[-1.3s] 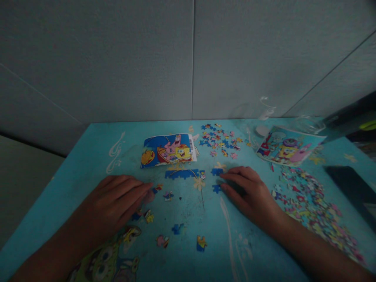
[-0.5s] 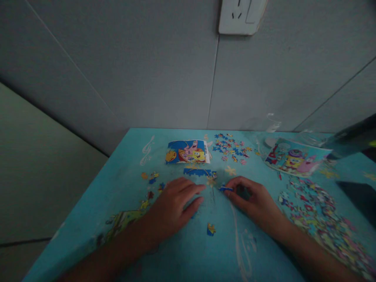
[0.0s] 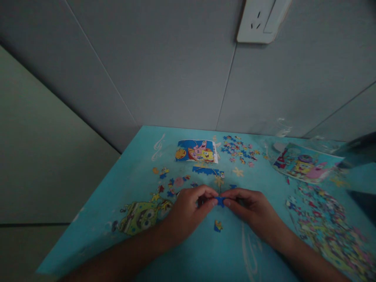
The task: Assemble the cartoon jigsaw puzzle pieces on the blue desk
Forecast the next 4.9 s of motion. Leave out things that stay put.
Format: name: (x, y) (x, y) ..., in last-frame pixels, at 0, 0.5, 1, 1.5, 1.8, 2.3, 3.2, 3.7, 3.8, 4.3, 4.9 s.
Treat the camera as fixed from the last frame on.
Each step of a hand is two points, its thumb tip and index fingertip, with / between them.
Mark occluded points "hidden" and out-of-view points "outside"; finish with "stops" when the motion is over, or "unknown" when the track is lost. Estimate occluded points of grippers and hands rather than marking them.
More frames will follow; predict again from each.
blue puzzle piece: (223, 201) (224, 205) (229, 215) (225, 204) (225, 203) (224, 206) (223, 211) stops
blue puzzle piece: (219, 201) (220, 205) (225, 215) (220, 205) (220, 204) (220, 206) (218, 210) (217, 209) (217, 209) (215, 210) (219, 209)
left hand: (217, 201)/(219, 200) (220, 205)/(223, 205) (224, 214)/(226, 213) (218, 213)/(223, 202) (219, 212)/(224, 204) (219, 213)/(222, 203) (216, 213)/(222, 210) (219, 214)/(222, 209) (219, 213)/(221, 210) (219, 215)/(219, 214) (218, 208)/(221, 209)
right hand: (224, 201)/(219, 199) (226, 205)/(220, 203) (230, 212)/(226, 214) (228, 203)/(225, 203) (229, 204)/(224, 203) (226, 206)/(222, 205) (226, 212)/(223, 212) (225, 211)/(221, 209) (225, 211)/(221, 210) (224, 215)/(221, 215) (226, 208)/(220, 204)

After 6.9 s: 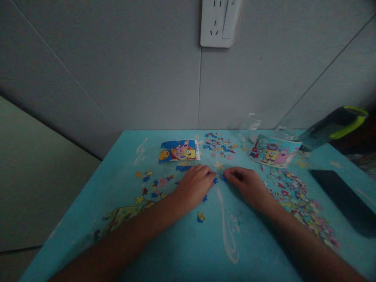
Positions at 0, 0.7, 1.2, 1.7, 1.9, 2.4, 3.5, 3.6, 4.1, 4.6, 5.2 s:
blue puzzle piece: (215, 181) (215, 180) (219, 175) (213, 168) (212, 168) (213, 176) stops
left hand: (213, 183)/(215, 178) (215, 181)/(219, 179) (218, 176)/(219, 175) (213, 168)/(213, 171) (210, 167)/(212, 168) (213, 175)/(219, 173) (215, 173)/(220, 174) (215, 174)/(219, 174) (213, 174)/(218, 171) (215, 176)/(216, 174) (213, 177)/(216, 175)
right hand: (226, 175)/(223, 178) (225, 176)/(223, 177) (225, 175)/(223, 175) (226, 175)/(224, 175) (226, 175)/(224, 175) (227, 174)/(222, 169) (228, 175)/(223, 172) (227, 176)/(222, 172) (227, 177)/(222, 174) stops

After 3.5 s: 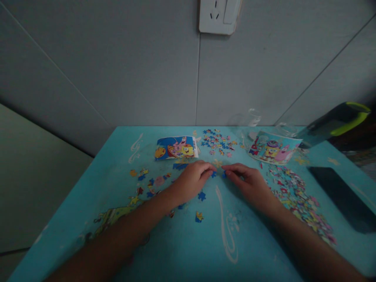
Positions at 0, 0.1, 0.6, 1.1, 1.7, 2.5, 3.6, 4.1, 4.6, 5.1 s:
blue puzzle piece: (214, 174) (214, 174) (213, 173) (212, 171) (213, 173) (164, 181) (184, 230) stops
left hand: (213, 172)/(218, 172) (214, 172)/(218, 173) (211, 172)/(217, 168) (213, 174)/(214, 172) (211, 175)/(214, 173) (165, 187)/(164, 183) (127, 166)/(129, 165) (142, 182)/(147, 174) (147, 194)/(152, 185) (152, 198)/(156, 192)
right hand: (227, 173)/(222, 170) (225, 175)/(221, 170) (226, 175)/(221, 172) (224, 177)/(220, 173) (225, 177)/(220, 173) (225, 172)/(222, 169) (229, 174)/(229, 170) stops

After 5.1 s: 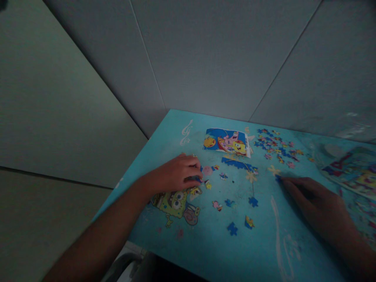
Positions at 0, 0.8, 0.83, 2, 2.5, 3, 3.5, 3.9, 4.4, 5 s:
blue and pink puzzle piece: (201, 168) (201, 168) (201, 168) (204, 173) (245, 194) (273, 166) (256, 169) (256, 169) (263, 171) (263, 171)
left hand: (200, 185)/(203, 180) (200, 174)/(201, 175) (199, 174)/(200, 175) (201, 177)/(207, 175) (240, 203)/(241, 204) (253, 184)/(255, 180) (251, 184)/(259, 177) (253, 185)/(260, 176) (254, 185)/(260, 178) (253, 185)/(263, 179)
right hand: (287, 186)/(284, 183) (287, 186)/(283, 182) (287, 186)/(283, 182) (285, 185)/(281, 182) (251, 206)/(241, 196) (276, 169)/(267, 167) (262, 170)/(256, 169) (261, 170)/(256, 170) (292, 172)/(285, 170) (277, 179)/(272, 174)

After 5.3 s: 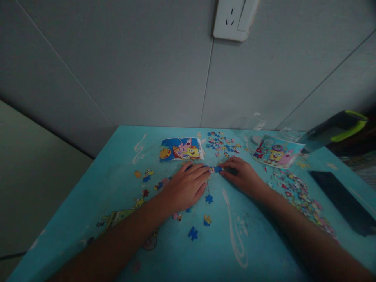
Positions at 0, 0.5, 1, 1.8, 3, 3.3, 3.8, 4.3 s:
pink patterned puzzle piece: (177, 216) (177, 216) (177, 216) (177, 216) (177, 216) (177, 217) (178, 220) (219, 170)
left hand: (208, 185)/(215, 175) (208, 185)/(214, 174) (195, 176)/(198, 171) (156, 161)/(163, 157) (154, 159)/(158, 156) (161, 162)/(164, 162) (171, 176)/(172, 175) (181, 176)/(187, 171)
right hand: (222, 171)/(218, 167) (221, 174)/(216, 170) (215, 174)/(212, 166) (219, 171)/(216, 167) (219, 177)/(214, 173) (183, 218)/(181, 212) (178, 222)/(178, 221) (219, 165)/(216, 158)

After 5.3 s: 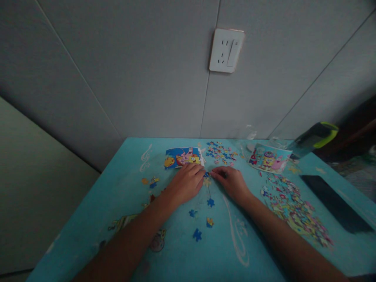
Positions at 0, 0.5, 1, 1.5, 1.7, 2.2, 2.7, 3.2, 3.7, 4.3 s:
pink patterned puzzle piece: (211, 174) (215, 175) (210, 175) (204, 189) (203, 190) (201, 190) (194, 198) stops
left hand: (204, 177)/(207, 172) (203, 185)/(207, 177) (203, 186)/(207, 178) (205, 184)/(206, 179) (195, 175)/(200, 170) (142, 160)/(142, 161) (148, 160)/(148, 162) (160, 170)/(160, 171) (166, 175)/(167, 173) (181, 186)/(183, 182)
right hand: (212, 174)/(211, 174) (219, 174)/(218, 174) (212, 176)/(211, 175) (210, 191)/(208, 192) (208, 194)/(205, 192) (207, 193)/(204, 190) (202, 201)/(196, 200) stops

